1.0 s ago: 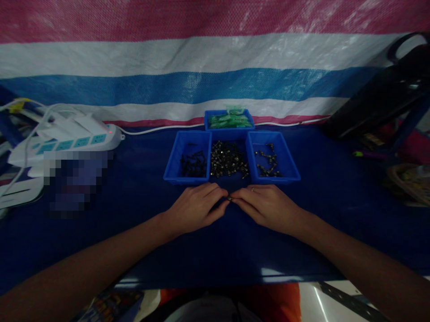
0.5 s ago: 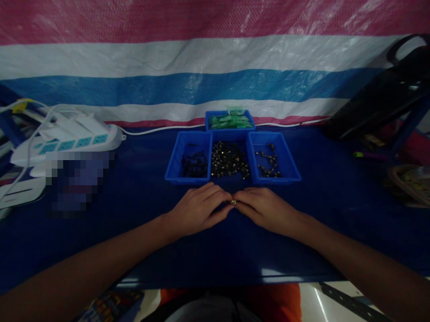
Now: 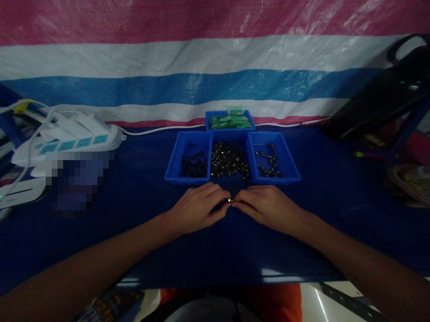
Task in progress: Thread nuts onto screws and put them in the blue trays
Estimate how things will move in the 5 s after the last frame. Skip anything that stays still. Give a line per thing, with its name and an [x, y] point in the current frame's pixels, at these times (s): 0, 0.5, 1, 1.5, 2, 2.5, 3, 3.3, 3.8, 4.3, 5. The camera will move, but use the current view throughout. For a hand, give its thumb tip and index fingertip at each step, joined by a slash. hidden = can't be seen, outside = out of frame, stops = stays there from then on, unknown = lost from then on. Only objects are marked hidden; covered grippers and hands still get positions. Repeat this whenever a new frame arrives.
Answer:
black screw with brass nut: [230, 200] [231, 203] [232, 205] [232, 205] [231, 205] [233, 203] [241, 193] [272, 148] hidden hidden hidden
left hand: [228, 205]/[229, 199] [229, 209]/[229, 202] [229, 211]/[232, 203] [230, 210]/[233, 203] [231, 212]/[231, 205] [231, 210]/[230, 204] [228, 210]/[225, 203] [226, 206]/[219, 202] stops
right hand: [235, 205]/[239, 206] [238, 206]/[238, 208] [236, 208]/[237, 214] [239, 209]/[241, 213] [238, 208]/[241, 212] [240, 209]/[242, 213] [246, 198]/[240, 195] [277, 155]/[280, 154] [248, 202]/[234, 187] [242, 200]/[235, 184] [235, 206]/[229, 189]

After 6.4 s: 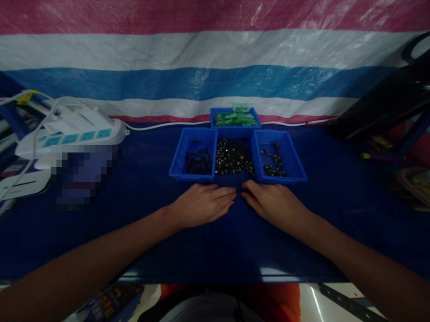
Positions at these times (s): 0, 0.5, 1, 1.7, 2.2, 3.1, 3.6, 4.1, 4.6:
small metal nut: [242, 191] [240, 192] [237, 196] [238, 194] [236, 195] [234, 196] [235, 201] hidden hidden
left hand: [231, 205]/[238, 197] [231, 204]/[237, 194] [227, 199]/[227, 197] [229, 199]/[226, 198] [231, 201]/[223, 201] [230, 208]/[233, 203] [230, 208]/[227, 206] stops
right hand: [246, 195]/[247, 193] [246, 196]/[248, 196] [242, 200]/[241, 198] [242, 199]/[241, 196] [242, 199]/[240, 195] [239, 204]/[237, 203] [238, 209]/[236, 204] [237, 212]/[231, 198] [238, 209]/[236, 207]

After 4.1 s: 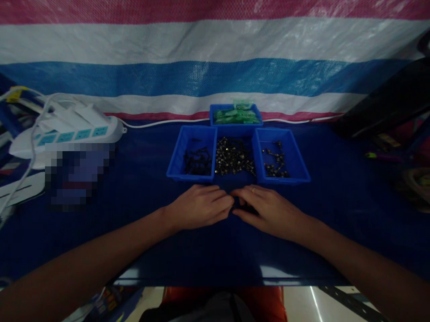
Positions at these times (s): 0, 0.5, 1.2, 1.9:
right hand: [237, 214]/[230, 200] [237, 211]/[236, 209] [241, 203]/[239, 203] [244, 210]/[240, 211]

